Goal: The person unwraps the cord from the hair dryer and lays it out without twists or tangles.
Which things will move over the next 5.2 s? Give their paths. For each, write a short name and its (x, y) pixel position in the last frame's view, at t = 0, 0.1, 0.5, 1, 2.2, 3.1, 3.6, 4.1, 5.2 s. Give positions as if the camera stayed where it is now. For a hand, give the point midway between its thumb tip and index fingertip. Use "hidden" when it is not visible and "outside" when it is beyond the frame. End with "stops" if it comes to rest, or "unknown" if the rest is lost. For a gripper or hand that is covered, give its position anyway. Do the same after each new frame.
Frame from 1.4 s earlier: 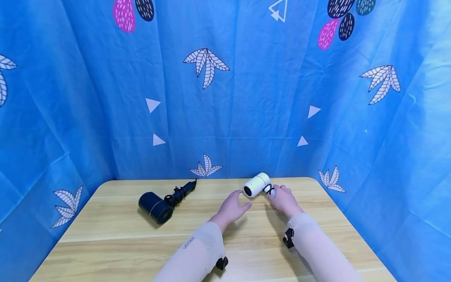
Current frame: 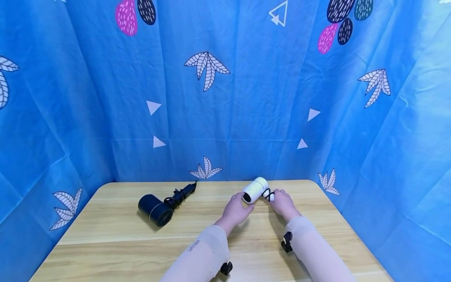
white hair dryer with black cord: (256, 190) (255, 191) (254, 192) (251, 194) (246, 197) (245, 200) (245, 200) (244, 201) (234, 204)
left hand: (246, 200) (246, 201) (246, 200) (245, 200) (242, 199) (240, 201) (241, 199) (240, 200) (230, 204)
right hand: (270, 199) (269, 200) (269, 202) (265, 205) (259, 208) (259, 210) (264, 213) (266, 215) (258, 215)

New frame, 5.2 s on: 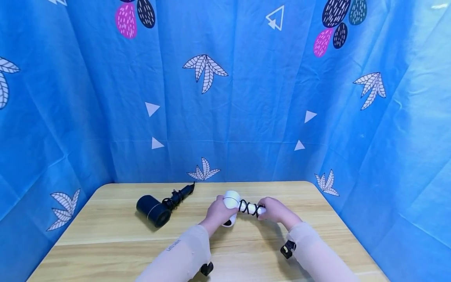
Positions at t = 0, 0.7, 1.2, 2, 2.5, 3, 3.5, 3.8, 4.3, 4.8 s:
white hair dryer with black cord: (232, 205) (227, 205) (222, 205) (215, 205) (212, 204) (209, 204) (208, 204) (207, 204) stops
left hand: (228, 205) (223, 204) (218, 206) (210, 204) (207, 203) (205, 203) (204, 202) (203, 203) (200, 202) (199, 201)
right hand: (256, 216) (252, 215) (248, 216) (240, 216) (238, 214) (239, 213) (239, 213) (237, 213) (235, 209) (235, 205)

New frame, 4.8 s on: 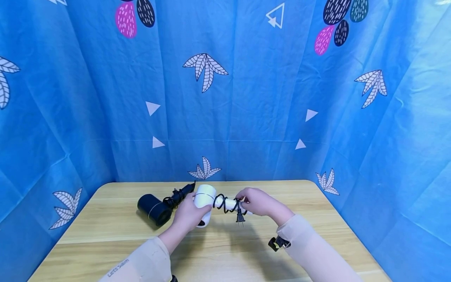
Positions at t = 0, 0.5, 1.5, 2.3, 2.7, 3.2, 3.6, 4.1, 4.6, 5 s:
white hair dryer with black cord: (204, 203) (203, 202) (202, 201) (201, 203) (200, 203) (199, 204) (198, 205) (195, 204) (193, 202) (192, 201)
left hand: (199, 200) (198, 199) (198, 199) (196, 201) (195, 201) (195, 202) (193, 202) (190, 201) (188, 198) (188, 197)
right hand: (236, 203) (231, 201) (231, 204) (233, 204) (233, 195) (233, 196) (232, 200) (231, 201) (231, 205) (227, 212)

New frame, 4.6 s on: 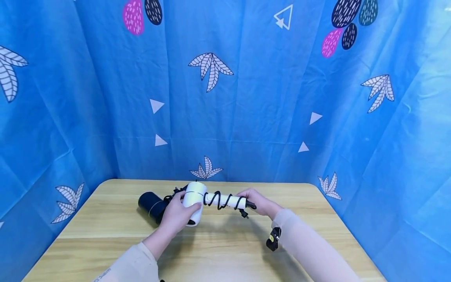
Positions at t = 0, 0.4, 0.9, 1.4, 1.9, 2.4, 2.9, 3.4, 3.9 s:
right hand: (231, 206) (228, 213) (226, 216) (226, 219) (222, 224) (220, 229) (224, 225) (232, 211) (235, 196)

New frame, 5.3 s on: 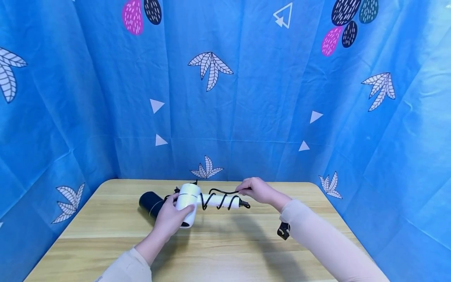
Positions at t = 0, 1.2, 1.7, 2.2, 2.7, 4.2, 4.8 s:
right hand: (234, 193) (232, 213) (230, 222) (229, 230) (229, 237) (217, 214) (218, 199)

